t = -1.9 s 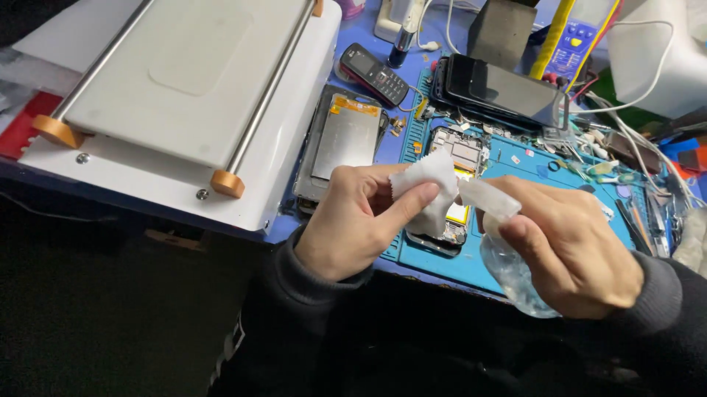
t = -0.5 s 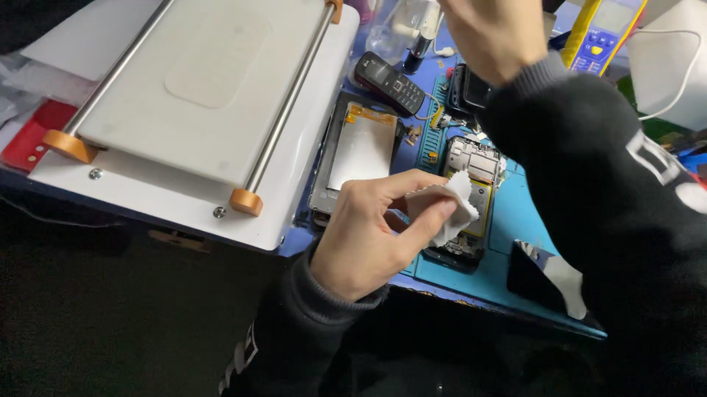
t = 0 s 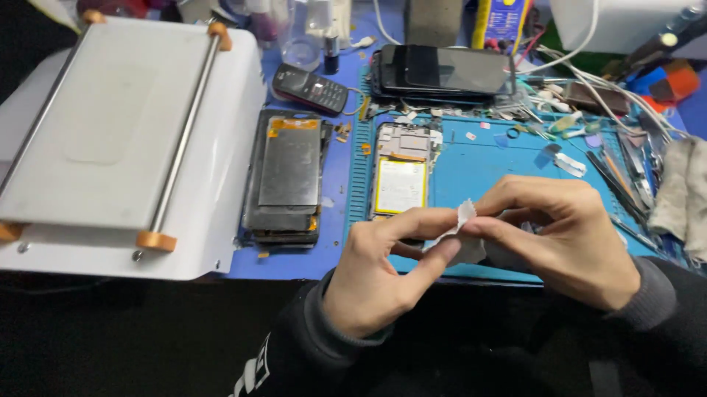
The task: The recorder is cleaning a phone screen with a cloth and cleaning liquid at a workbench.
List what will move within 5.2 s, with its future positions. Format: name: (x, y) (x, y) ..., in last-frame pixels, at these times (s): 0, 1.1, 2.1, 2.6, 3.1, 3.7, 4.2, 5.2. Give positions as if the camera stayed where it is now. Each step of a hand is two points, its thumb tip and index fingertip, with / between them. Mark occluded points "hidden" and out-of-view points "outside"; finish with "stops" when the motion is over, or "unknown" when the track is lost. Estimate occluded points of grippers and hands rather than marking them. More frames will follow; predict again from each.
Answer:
white cleaning cloth: (464, 234) (574, 312) (616, 358) (636, 321) (633, 350) (605, 273) (602, 273) (589, 267)
left hand: (451, 246)/(460, 217) (557, 313)/(543, 310) (598, 345)/(590, 347) (610, 323)/(613, 311) (601, 365)/(600, 356) (591, 315)/(595, 292) (591, 321)/(598, 300) (571, 321)/(591, 307)
right hand: (480, 225)/(476, 216) (634, 281)/(571, 276) (640, 368)/(646, 347) (638, 335)/(630, 318) (627, 363)/(634, 341) (654, 305)/(596, 269) (652, 301)/(599, 270) (653, 298)/(600, 267)

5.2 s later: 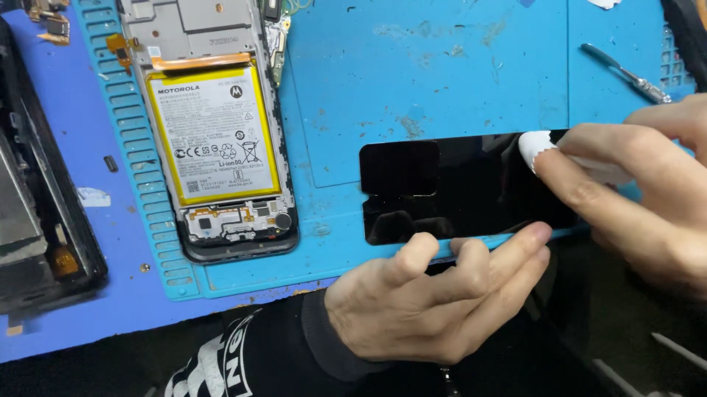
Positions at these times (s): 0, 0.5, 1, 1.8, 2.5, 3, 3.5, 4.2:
white cleaning cloth: (539, 149) (527, 153) (521, 147) (534, 145) (527, 155) (549, 161) (569, 160) (574, 152)
left hand: (480, 275)/(517, 248) (487, 278)/(520, 248) (484, 276)/(515, 246) (486, 276)/(519, 246) (490, 277)/(521, 245) (487, 270)/(524, 245) stops
right hand: (623, 191)/(554, 154) (608, 201)/(545, 158) (599, 188)/(537, 153) (605, 189)/(550, 152) (614, 205)/(558, 155) (609, 199)/(563, 158) (602, 200)/(562, 165) (624, 200)/(569, 154)

